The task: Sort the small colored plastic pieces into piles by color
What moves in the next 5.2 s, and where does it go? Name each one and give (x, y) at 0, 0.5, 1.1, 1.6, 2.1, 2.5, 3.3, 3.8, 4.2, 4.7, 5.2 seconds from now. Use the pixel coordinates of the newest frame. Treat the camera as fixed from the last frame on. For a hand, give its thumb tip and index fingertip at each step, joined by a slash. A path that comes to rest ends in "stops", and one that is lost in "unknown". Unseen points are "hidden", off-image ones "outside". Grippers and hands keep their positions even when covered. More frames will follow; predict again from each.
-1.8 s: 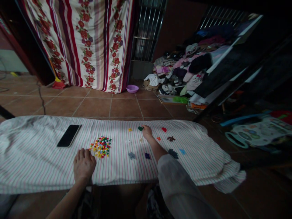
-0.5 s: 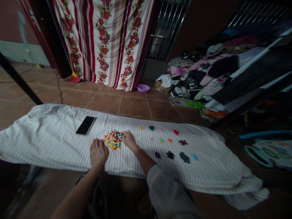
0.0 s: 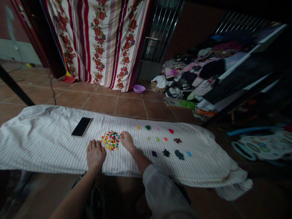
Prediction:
small dark green plastic piece: (120, 136) (127, 133) (149, 129) (148, 128) hidden hidden hidden hidden hidden hidden hidden
small green plastic piece: hidden hidden hidden hidden hidden hidden (120, 136) (125, 133) (150, 127) stops
right hand: (122, 137)/(120, 136) (126, 134)/(125, 132) (148, 131)/(147, 128) (147, 131)/(145, 128) (148, 133)/(144, 130) (134, 133)/(130, 132) (121, 137)/(119, 137) (126, 134)/(126, 133) (150, 128)/(149, 126) stops

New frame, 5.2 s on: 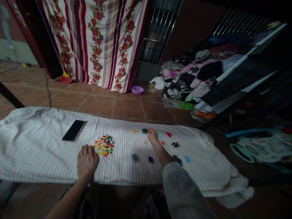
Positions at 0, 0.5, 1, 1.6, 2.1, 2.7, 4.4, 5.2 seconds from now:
small pale plastic piece: hidden hidden hidden (112, 152) (123, 141) (138, 131) hidden hidden
left hand: (94, 152)/(92, 148) (94, 153)/(92, 147) (93, 153)/(92, 148) (94, 152)/(92, 148) (94, 152)/(92, 148) (94, 152)/(92, 148) (96, 165)/(98, 161) (181, 177)/(183, 168)
right hand: (148, 133)/(146, 128) (144, 132)/(142, 129) (110, 155)/(109, 155) (114, 154)/(111, 154) (123, 143)/(122, 141) (137, 131)/(135, 128) (199, 167)/(194, 161) (186, 163)/(184, 155)

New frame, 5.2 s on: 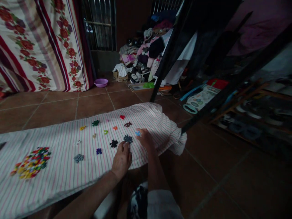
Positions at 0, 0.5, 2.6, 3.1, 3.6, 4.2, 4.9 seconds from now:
left hand: (128, 152)/(130, 143) (125, 156)/(130, 150) unknown
right hand: (138, 137)/(137, 130) (137, 135)/(135, 132) (112, 131)/(107, 129) (110, 131)/(105, 130) (110, 132)/(105, 130) (109, 132)/(105, 129) (75, 145)/(71, 146)

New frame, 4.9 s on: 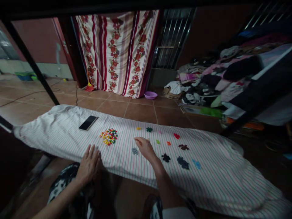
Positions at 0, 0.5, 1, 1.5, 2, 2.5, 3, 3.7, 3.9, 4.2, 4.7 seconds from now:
small white plastic piece: hidden hidden hidden (108, 143) (116, 144) (139, 140) (138, 138) (136, 137) (134, 138) (134, 138) hidden
left hand: (98, 159)/(101, 152) (89, 171)/(96, 161) (94, 178)/(104, 168) (90, 178)/(100, 171) (73, 177)/(80, 170) (91, 171)/(98, 161) (108, 166)/(111, 156) (104, 165)/(109, 157) (102, 165)/(107, 156) (96, 154)/(99, 147) (98, 154)/(99, 147)
right hand: (137, 141)/(133, 140) (116, 155)/(113, 154) (106, 148)/(105, 144) (107, 148)/(107, 146) (118, 147)/(116, 145) (140, 143)/(138, 140) (140, 140)/(137, 136) (137, 140)/(135, 134) (136, 140)/(135, 133) (137, 139)/(135, 134) (119, 140)/(117, 139)

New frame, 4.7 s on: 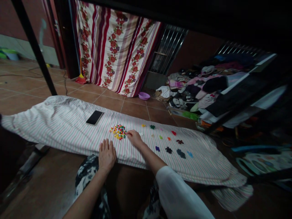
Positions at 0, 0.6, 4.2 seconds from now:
left hand: (113, 148)/(112, 141) (114, 147)/(112, 141) (141, 186)/(147, 178)

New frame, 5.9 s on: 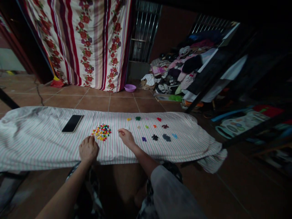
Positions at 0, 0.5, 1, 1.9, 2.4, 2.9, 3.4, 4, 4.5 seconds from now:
small dark green plastic piece: (119, 131) (140, 121) (140, 118) hidden hidden hidden hidden hidden hidden
right hand: (120, 134)/(118, 132) (142, 123)/(139, 121) (142, 119)/(138, 117) (134, 121)/(130, 120) (113, 134)/(110, 132) (112, 134)/(111, 134) (113, 134)/(112, 134) (113, 134)/(111, 133) (114, 133)/(112, 131)

